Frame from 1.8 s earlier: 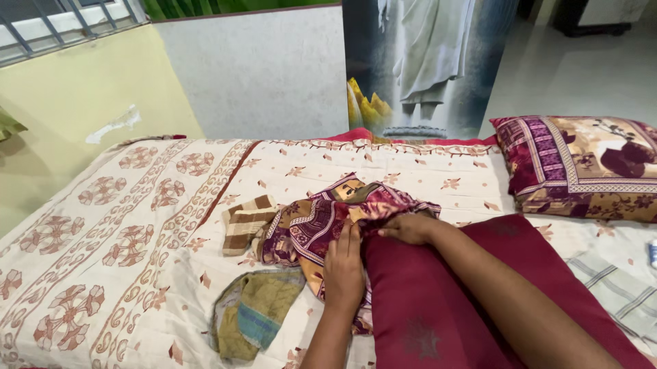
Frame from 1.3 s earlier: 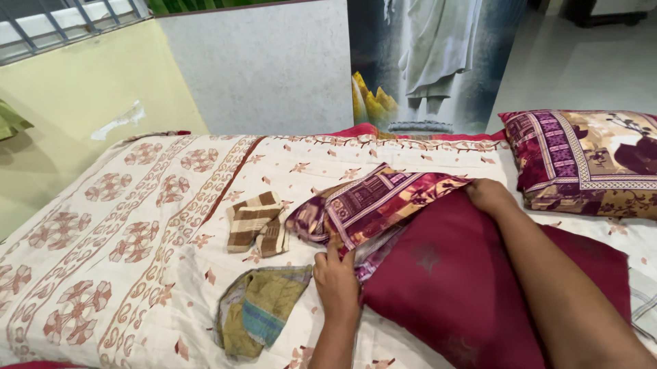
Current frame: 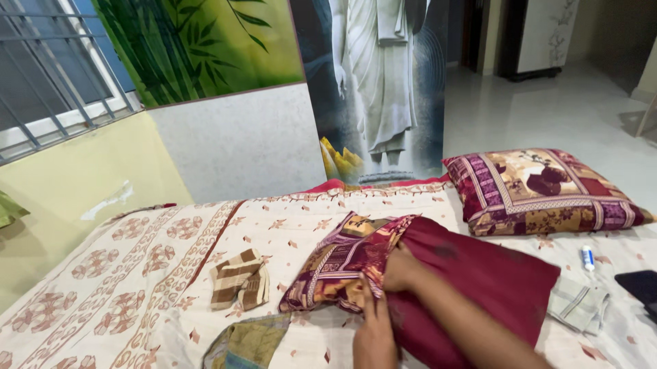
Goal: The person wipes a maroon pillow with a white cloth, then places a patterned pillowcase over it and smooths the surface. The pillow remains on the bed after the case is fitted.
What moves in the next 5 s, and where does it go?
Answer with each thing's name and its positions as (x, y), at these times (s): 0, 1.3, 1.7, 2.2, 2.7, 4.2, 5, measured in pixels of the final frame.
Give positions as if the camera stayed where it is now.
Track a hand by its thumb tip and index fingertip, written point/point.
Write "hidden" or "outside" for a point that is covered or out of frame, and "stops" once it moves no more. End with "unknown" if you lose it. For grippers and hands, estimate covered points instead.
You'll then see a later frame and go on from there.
maroon pillow: (462, 292) (468, 313) (479, 314) (479, 322) (477, 321) (502, 300) (477, 315)
patterned purple and gold pillowcase: (344, 264) (359, 268) (363, 268) (396, 270) (408, 268) (415, 231) (405, 261)
left hand: (380, 324)/(377, 288) (403, 288)/(398, 270) (448, 225)/(449, 207) (493, 257)/(494, 253) (450, 262)/(454, 246) (423, 282)/(433, 256) (430, 319)/(411, 289)
right hand: (365, 281)/(360, 254) (454, 246)/(471, 265) (464, 256)/(472, 244) (480, 276)/(482, 264) (500, 268)/(498, 269) (417, 294)/(418, 264) (490, 256)/(507, 259)

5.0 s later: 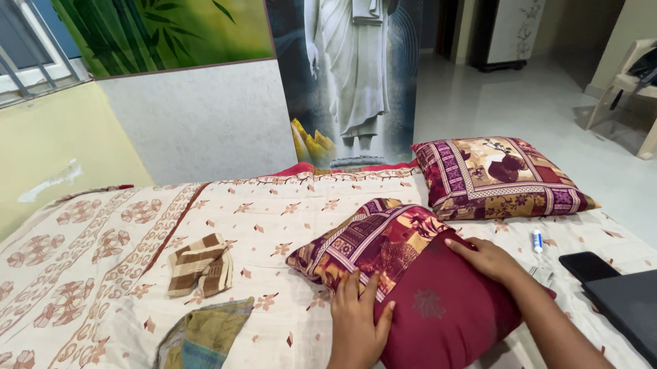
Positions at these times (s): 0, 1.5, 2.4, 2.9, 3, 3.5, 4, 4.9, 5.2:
maroon pillow: (436, 297) (412, 282) (450, 271) (402, 280) (409, 276) (437, 274) (433, 277) (424, 260) (422, 271)
patterned purple and gold pillowcase: (370, 246) (341, 189) (436, 214) (377, 229) (374, 230) (375, 242) (375, 239) (365, 190) (356, 190)
left hand: (391, 302)/(374, 273) (381, 196)/(383, 186) (366, 268)/(370, 254) (324, 256)/(318, 238) (340, 268)/(339, 260) (372, 307)/(378, 290) (369, 301)/(370, 292) (386, 261)/(374, 250) (380, 228)/(360, 197)
right hand: (451, 242)/(467, 244) (391, 262)/(390, 201) (494, 236)/(510, 238) (439, 245)/(445, 242) (393, 281)/(394, 267) (361, 298)/(359, 269) (397, 314)/(397, 282) (420, 222)/(422, 188) (406, 266)/(398, 202)

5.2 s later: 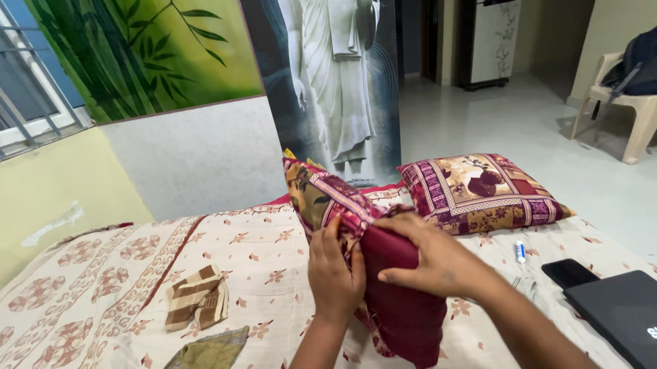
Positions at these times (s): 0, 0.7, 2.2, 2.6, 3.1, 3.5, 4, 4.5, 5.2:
maroon pillow: (395, 282) (412, 300) (411, 308) (415, 312) (416, 320) (414, 321) (413, 327) (414, 317) (408, 312)
patterned purple and gold pillowcase: (331, 210) (371, 227) (398, 262) (400, 270) (398, 278) (398, 273) (397, 280) (396, 278) (395, 271)
left hand: (356, 244)/(335, 216) (407, 276)/(404, 250) (388, 245)/(368, 216) (389, 266)/(374, 234) (396, 277)/(386, 263) (389, 280)/(390, 272) (390, 273)/(357, 246) (390, 273)/(358, 249) (387, 278)/(374, 253)
right hand: (380, 278)/(370, 218) (407, 268)/(412, 262) (405, 230)/(427, 190) (421, 264)/(433, 235) (427, 274)/(432, 261) (429, 285)/(427, 275) (424, 274)/(442, 244) (425, 274)/(441, 248) (431, 275)/(450, 246)

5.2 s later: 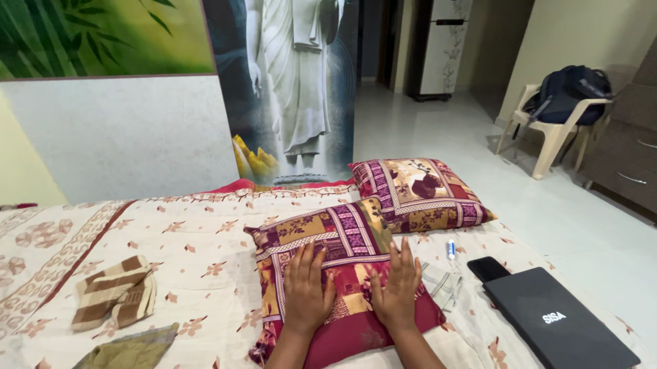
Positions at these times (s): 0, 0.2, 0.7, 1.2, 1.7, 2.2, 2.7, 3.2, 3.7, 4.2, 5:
maroon pillow: (349, 307) (346, 314) (344, 316) (343, 309) (347, 313) (347, 311) (349, 311) (348, 316) (348, 314) (348, 308) (356, 289)
left hand: (331, 274)/(319, 249) (339, 278)/(320, 251) (336, 278)/(309, 246) (342, 285)/(310, 254) (340, 279)/(300, 244) (339, 282)/(307, 249) (328, 275)/(296, 250) (326, 275)/(303, 250) (311, 277)/(281, 260) (292, 334)/(270, 306) (289, 333)/(294, 324)
right hand: (373, 271)/(393, 244) (369, 273)/(389, 245) (365, 276)/(385, 247) (363, 280)/(384, 250) (362, 280)/(392, 244) (363, 281)/(389, 248) (375, 274)/(394, 246) (376, 276)/(384, 250) (377, 273)/(389, 246) (355, 338)/(364, 290) (307, 328)/(300, 300)

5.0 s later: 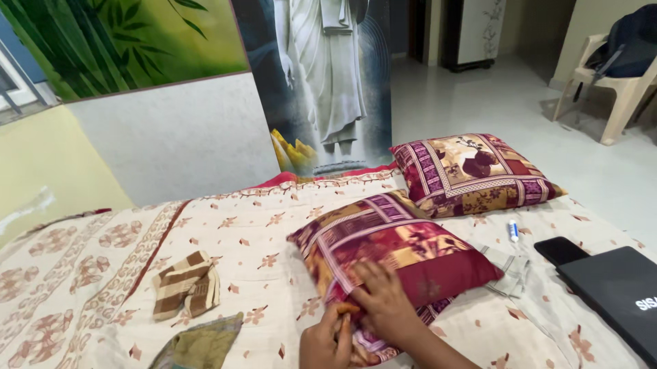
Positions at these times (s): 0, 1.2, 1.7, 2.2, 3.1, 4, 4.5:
maroon pillow: (411, 277) (398, 273) (363, 223) (374, 257) (386, 254) (382, 246) (378, 251)
patterned purple and gold pillowcase: (380, 251) (369, 246) (358, 188) (377, 242) (383, 237) (382, 241) (378, 246)
left hand: (346, 321)/(350, 312) (374, 323)/(344, 288) (338, 324)/(315, 290) (380, 351)/(356, 308) (329, 308)/(322, 280) (377, 324)/(376, 302) (366, 317)/(355, 294)
right hand: (363, 315)/(354, 288) (408, 264)/(426, 255) (399, 246)/(373, 222) (393, 269)/(388, 267) (369, 330)/(358, 308) (368, 303)/(366, 295) (465, 260)/(454, 255)

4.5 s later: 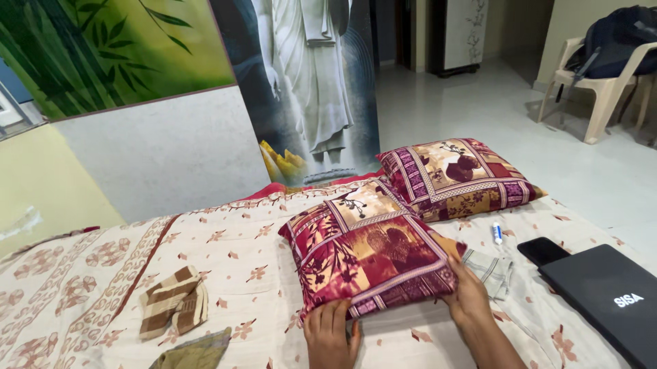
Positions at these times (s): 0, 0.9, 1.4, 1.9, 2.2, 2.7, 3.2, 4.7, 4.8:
maroon pillow: (368, 256) (373, 195) (378, 275) (380, 274) (365, 272) (362, 265) (367, 272) (298, 224) (320, 242)
patterned purple and gold pillowcase: (368, 251) (370, 195) (372, 257) (378, 257) (362, 256) (359, 253) (361, 256) (298, 224) (320, 242)
left hand: (357, 323)/(345, 300) (368, 341)/(343, 296) (344, 328)/(329, 296) (308, 338)/(299, 338) (297, 314)/(295, 321) (322, 270)/(315, 278) (331, 280)/(331, 278) (255, 273)/(275, 264) (280, 289)/(295, 277)
right hand: (454, 261)/(444, 258) (385, 180)/(389, 180) (361, 326)/(353, 316) (358, 336)/(359, 321) (395, 302)/(404, 287) (411, 259)/(418, 256) (413, 255)/(411, 247) (437, 261)/(420, 260) (438, 254)/(415, 255)

